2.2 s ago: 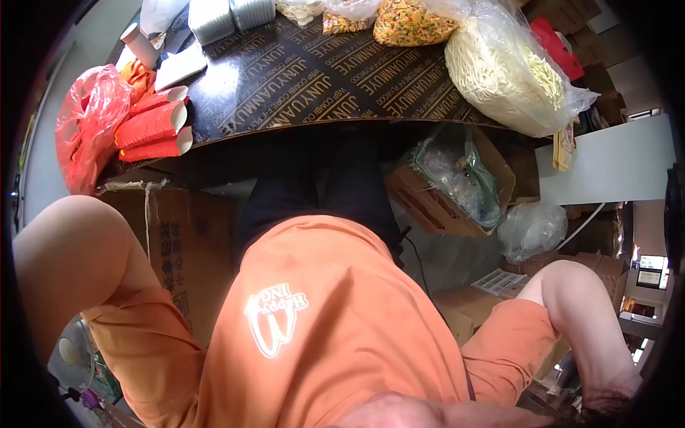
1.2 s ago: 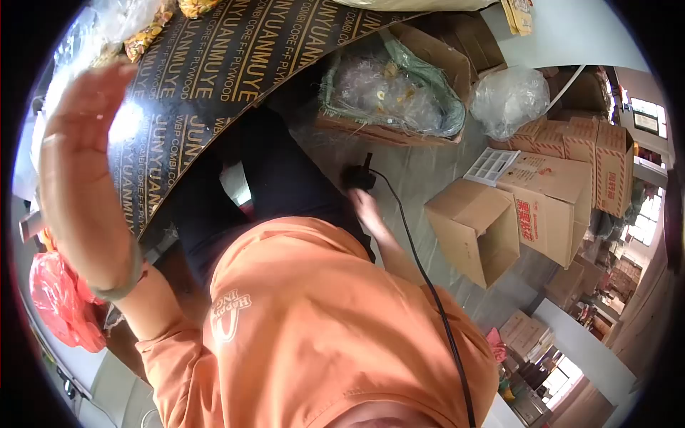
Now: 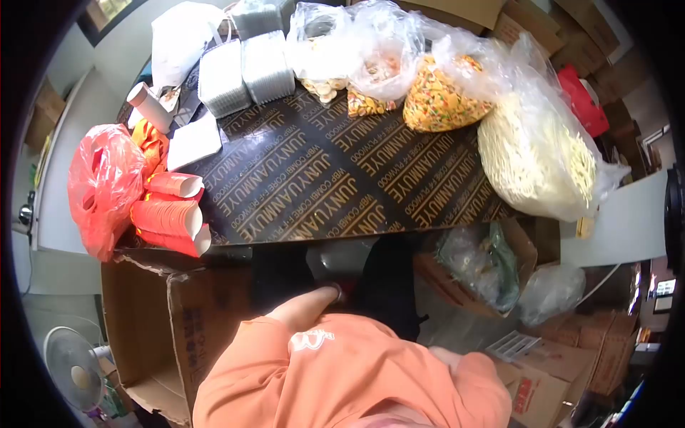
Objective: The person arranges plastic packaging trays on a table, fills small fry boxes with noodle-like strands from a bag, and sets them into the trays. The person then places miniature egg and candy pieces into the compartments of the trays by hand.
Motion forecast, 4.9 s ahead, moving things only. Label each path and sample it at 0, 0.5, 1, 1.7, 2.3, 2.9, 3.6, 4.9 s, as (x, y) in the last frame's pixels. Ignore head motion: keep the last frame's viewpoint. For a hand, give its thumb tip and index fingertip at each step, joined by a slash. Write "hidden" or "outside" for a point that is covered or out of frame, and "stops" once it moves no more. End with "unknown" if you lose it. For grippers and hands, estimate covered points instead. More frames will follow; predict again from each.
large plastic bag of noodle-like strands: (537, 144) (537, 144) (537, 144) (537, 144) (537, 144) (537, 144) (543, 157) (540, 148)
left hand: (348, 295)/(345, 292) (348, 270)/(345, 267) (341, 265)/(341, 257) (335, 272)/(340, 267) (365, 257)/(369, 253) (343, 249)/(350, 244) (529, 172)/(544, 163) (483, 197)/(501, 175)
right hand: (426, 349)/(423, 350) (440, 340)/(437, 343) (391, 368)/(392, 370) (448, 294)/(448, 294) (444, 283)/(445, 280) (472, 263)/(474, 263) (572, 176)/(580, 171) (577, 139)/(579, 139)

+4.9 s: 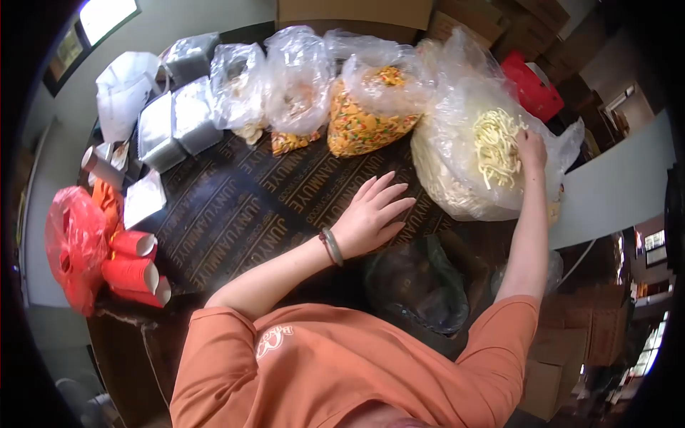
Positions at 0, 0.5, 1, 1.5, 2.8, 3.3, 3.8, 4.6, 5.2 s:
large plastic bag of noodle-like strands: (487, 144) (472, 144) (475, 149) stops
small stack of clear plastic trays: (195, 109) (195, 109) (195, 109) (194, 106) (232, 217) (270, 247) (214, 241) (208, 245) (208, 244)
clear plastic compartment tray: hidden hidden hidden hidden hidden hidden (225, 218) (202, 187) (202, 187)
left hand: (400, 224)/(416, 199) (192, 237)/(188, 225) (147, 231)/(147, 220) (203, 155)/(185, 136) (193, 210)/(222, 196) (219, 238)/(247, 233) (172, 238)/(188, 225) (163, 245)/(180, 232) (171, 241)/(185, 231)
right hand: (520, 131)/(524, 130) (468, 54)/(470, 47) (186, 130)/(186, 126) (187, 126)/(190, 124) (229, 254)/(230, 248) (239, 252)/(244, 251) (224, 209)/(226, 210) (183, 249)/(188, 242) (188, 249)/(189, 250)

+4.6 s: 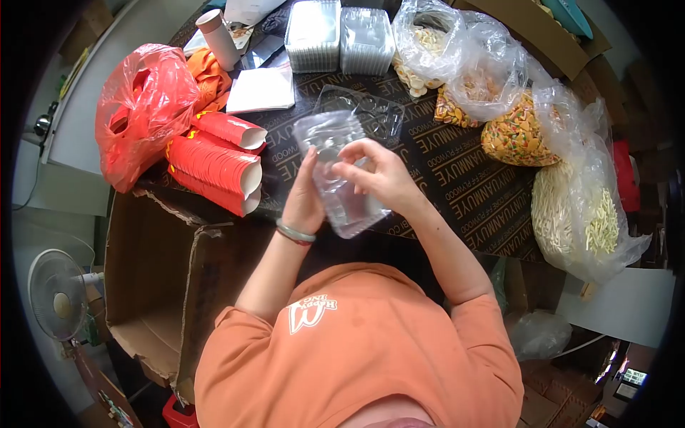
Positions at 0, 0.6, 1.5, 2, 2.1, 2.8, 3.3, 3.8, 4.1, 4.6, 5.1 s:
small stack of clear plastic trays: (342, 173) (356, 176) (340, 179) (421, 189) (426, 184) (381, 161) (429, 193) (400, 169) (359, 151) (445, 203) (481, 209)
clear plastic compartment tray: hidden hidden hidden hidden hidden hidden hidden (461, 189) (436, 203) (425, 198) (425, 198)
left hand: (306, 150)/(329, 145) (334, 152)/(350, 149) (301, 150)/(327, 147) (403, 160)/(417, 172) (405, 153)/(418, 159) (341, 133)/(365, 131) (396, 155)/(428, 175) (376, 142)/(387, 141) (315, 127)/(338, 123) (414, 164)/(433, 171) (465, 188)/(471, 194)
right hand: (344, 169)/(346, 163) (362, 173)/(360, 175) (354, 186)/(354, 174) (401, 181)/(403, 183) (420, 177)/(419, 181) (452, 173)/(444, 177) (411, 185)/(411, 187) (487, 200)/(480, 197) (465, 229)/(459, 226) (425, 207)/(429, 198) (465, 202)/(462, 202)

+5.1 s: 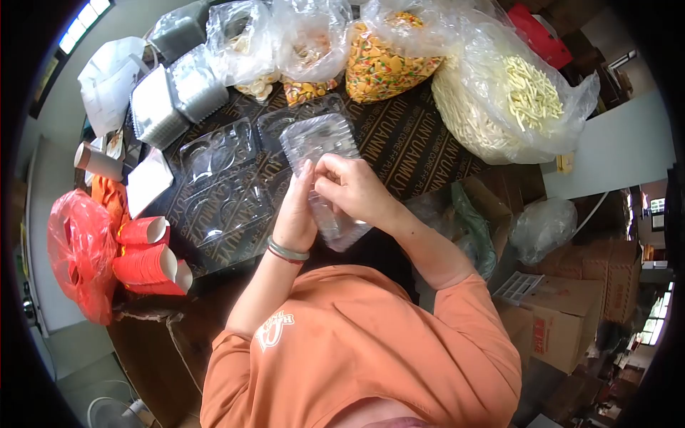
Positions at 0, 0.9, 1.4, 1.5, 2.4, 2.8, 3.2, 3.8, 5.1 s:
small stack of clear plastic trays: (326, 180) (330, 173) (363, 182) (364, 184) (237, 172) (165, 109) (197, 75) stops
small stack of red fry boxes: (143, 231) (143, 231) (143, 231) (143, 231) (143, 231) (143, 231) (143, 231) (143, 231) (237, 216)
left hand: (309, 168)/(326, 166) (297, 153)/(317, 149) (334, 159)/(374, 171) (338, 164)/(371, 175) (192, 169)/(218, 151) (138, 104)/(154, 100) (196, 71)/(193, 65) (159, 122)/(156, 105) (204, 206)/(222, 190)
right hand: (319, 179)/(319, 180) (412, 141)/(409, 142) (353, 189)/(352, 191) (354, 190)/(351, 190) (446, 192)/(439, 187) (444, 190)/(444, 193) (415, 179)/(415, 177) (282, 200)/(274, 194) (239, 195)/(218, 197)

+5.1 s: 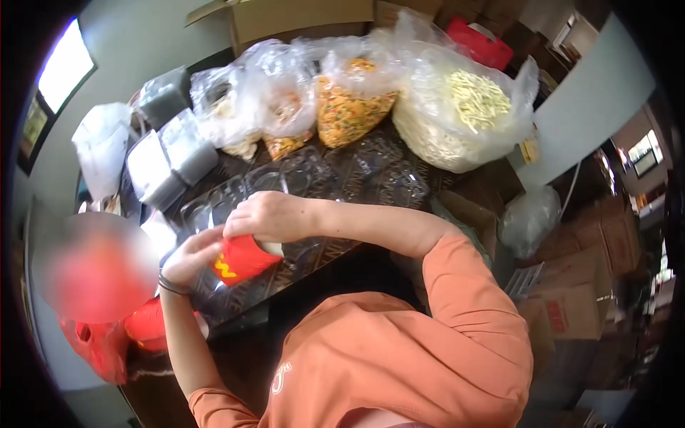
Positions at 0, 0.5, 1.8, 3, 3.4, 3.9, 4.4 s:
small stack of red fry boxes: (246, 258) (391, 153) (459, 98) (456, 102) (441, 126) (367, 212) (377, 258)
left hand: (219, 246)/(231, 234) (416, 136)/(422, 133) (473, 79)/(474, 91) (467, 81)/(473, 95) (451, 98)/(460, 112) (370, 189)/(383, 189) (385, 230)/(391, 226)
right hand: (249, 233)/(232, 236) (464, 105)/(475, 87) (476, 81)/(469, 79) (478, 82)/(471, 78) (463, 98)/(453, 91) (392, 172)/(387, 173) (395, 173)/(396, 173)

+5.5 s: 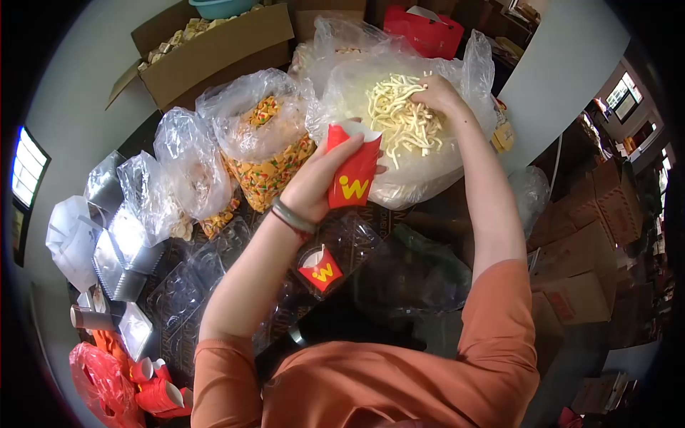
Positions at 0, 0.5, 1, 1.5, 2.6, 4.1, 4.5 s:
small stack of red fry boxes: (352, 167) (385, 116) (388, 126) (355, 156) (252, 354) (370, 130) (382, 117)
left hand: (355, 137)/(365, 134) (398, 91)/(401, 98) (398, 97)/(407, 112) (359, 126)/(375, 133) (233, 339)/(247, 328) (386, 99)/(388, 106) (399, 91)/(399, 97)
right hand: (411, 101)/(414, 94) (408, 93)/(395, 81) (393, 76)/(381, 77) (380, 126)/(368, 119) (237, 322)/(239, 317) (428, 89)/(423, 83) (405, 96)/(393, 93)

